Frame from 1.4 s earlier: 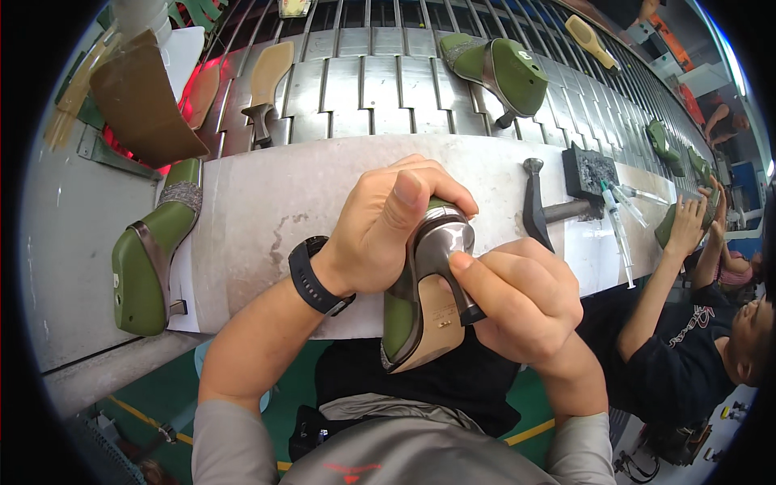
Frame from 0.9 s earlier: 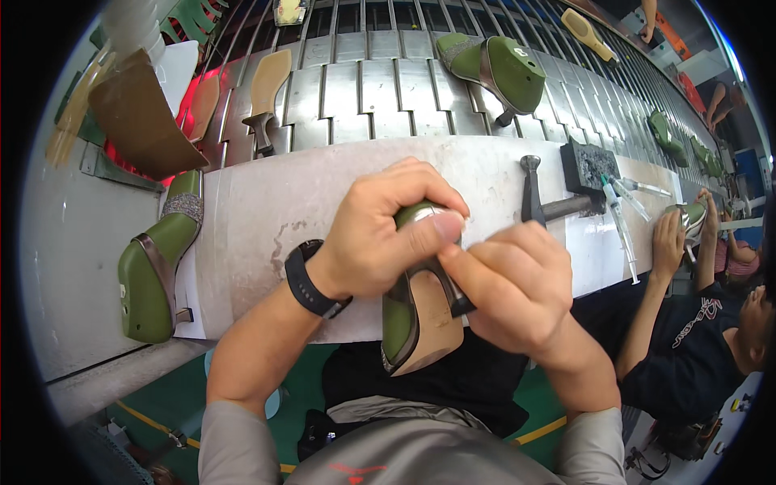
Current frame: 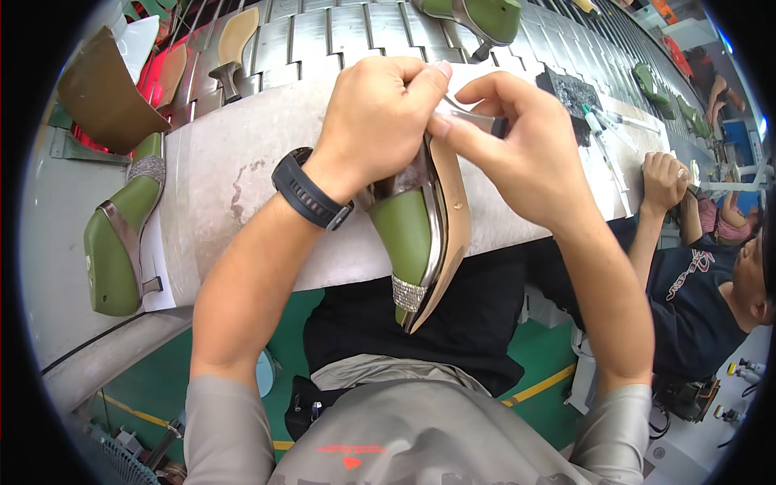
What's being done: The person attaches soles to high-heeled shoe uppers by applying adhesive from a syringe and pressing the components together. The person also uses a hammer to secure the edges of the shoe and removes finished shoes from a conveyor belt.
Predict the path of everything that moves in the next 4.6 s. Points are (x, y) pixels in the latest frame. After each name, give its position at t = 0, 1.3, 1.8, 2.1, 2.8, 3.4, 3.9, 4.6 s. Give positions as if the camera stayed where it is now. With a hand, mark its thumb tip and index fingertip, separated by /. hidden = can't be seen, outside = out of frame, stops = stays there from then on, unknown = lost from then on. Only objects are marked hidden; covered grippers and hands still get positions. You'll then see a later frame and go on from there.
high-heeled shoe on green last: (418, 206) (423, 203) (419, 201) (385, 219) (384, 226) (386, 222) (428, 189) (446, 178)
cobbler's hammer: (524, 132) (524, 132) (524, 132) (524, 132) (524, 132) (524, 132) (512, 155) (498, 188)
left hand: (445, 66)/(438, 93) (448, 62)/(440, 84) (432, 121)/(412, 80) (382, 286)/(341, 204) (385, 285)/(369, 224) (403, 287)/(381, 233) (448, 218)/(427, 105) (442, 204)/(472, 107)
right hand: (444, 116)/(471, 102) (433, 177)/(424, 153) (416, 159)/(413, 117) (427, 225)/(436, 147) (406, 269)/(400, 185) (405, 273)/(391, 197) (536, 159)/(513, 123) (514, 207)/(529, 179)

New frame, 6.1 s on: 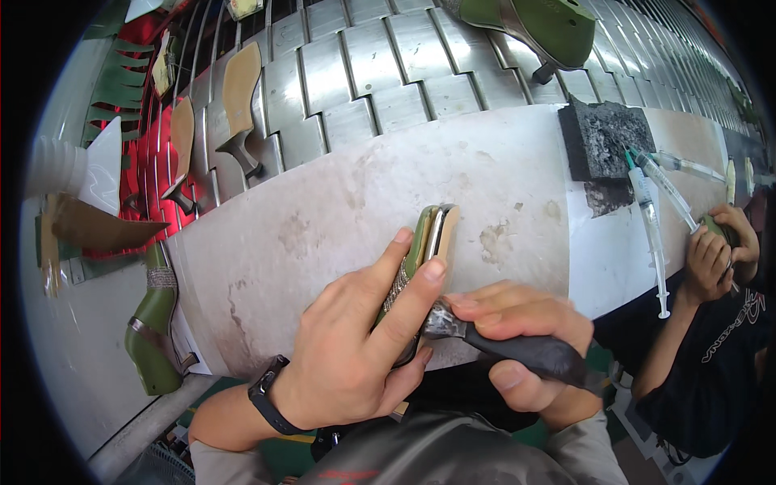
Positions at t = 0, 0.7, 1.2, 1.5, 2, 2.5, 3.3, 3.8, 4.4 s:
high-heeled shoe on green last: (406, 289) (413, 319) (416, 325) (405, 326) (363, 329) (355, 331) (285, 320) (319, 484) (302, 379)
cobbler's hammer: (521, 349) (544, 257) (499, 416) (434, 440) (416, 444) (419, 445) (542, 240) hidden (430, 476)
left hand: (414, 340)/(442, 252) (405, 344)/(397, 235) (409, 341)/(400, 233) (407, 348)/(388, 244) (362, 346)/(352, 274) (361, 357)/(345, 271) (326, 358)/(217, 212) outside (393, 424)/(309, 432)
right hand: (479, 370)/(481, 322) (476, 273)/(476, 228) (445, 399)/(451, 363) (399, 409)/(408, 388) (389, 418)/(393, 396) (380, 427)/(372, 400) (499, 207)/(485, 195) outside (408, 470)/(397, 447)

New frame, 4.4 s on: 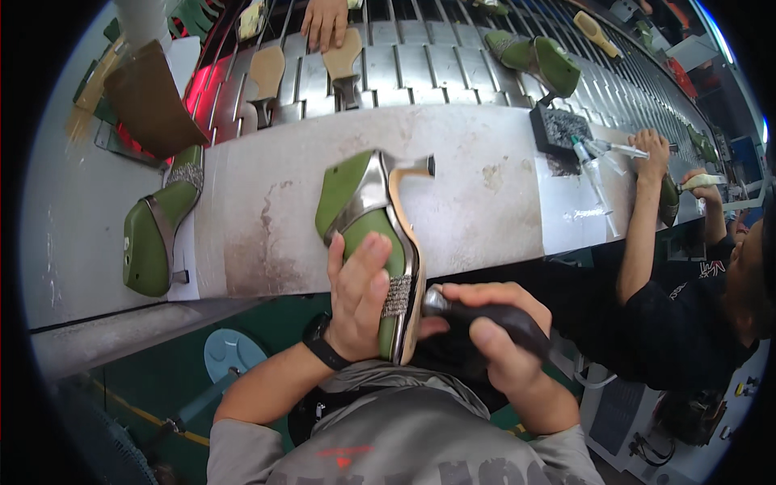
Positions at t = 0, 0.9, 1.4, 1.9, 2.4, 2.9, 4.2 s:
high-heeled shoe on green last: (378, 236) (372, 232) (371, 235) (377, 237) (380, 238) (389, 256) (370, 232)
cobbler's hammer: (497, 321) (471, 311) (475, 333) (470, 396) (492, 275) (463, 210) (476, 312)
left hand: (439, 310)/(391, 273) (399, 304)/(401, 293) (402, 299)/(404, 284) (404, 297)/(402, 281) (410, 314)/(410, 299) (421, 337)/(423, 316) (403, 300)/(404, 284)
right hand: (476, 322)/(466, 293) (459, 325)/(449, 298) (431, 338)/(426, 302) (427, 398)/(424, 369) (452, 292)/(454, 265) (436, 229)/(435, 205) (440, 321)/(439, 287)

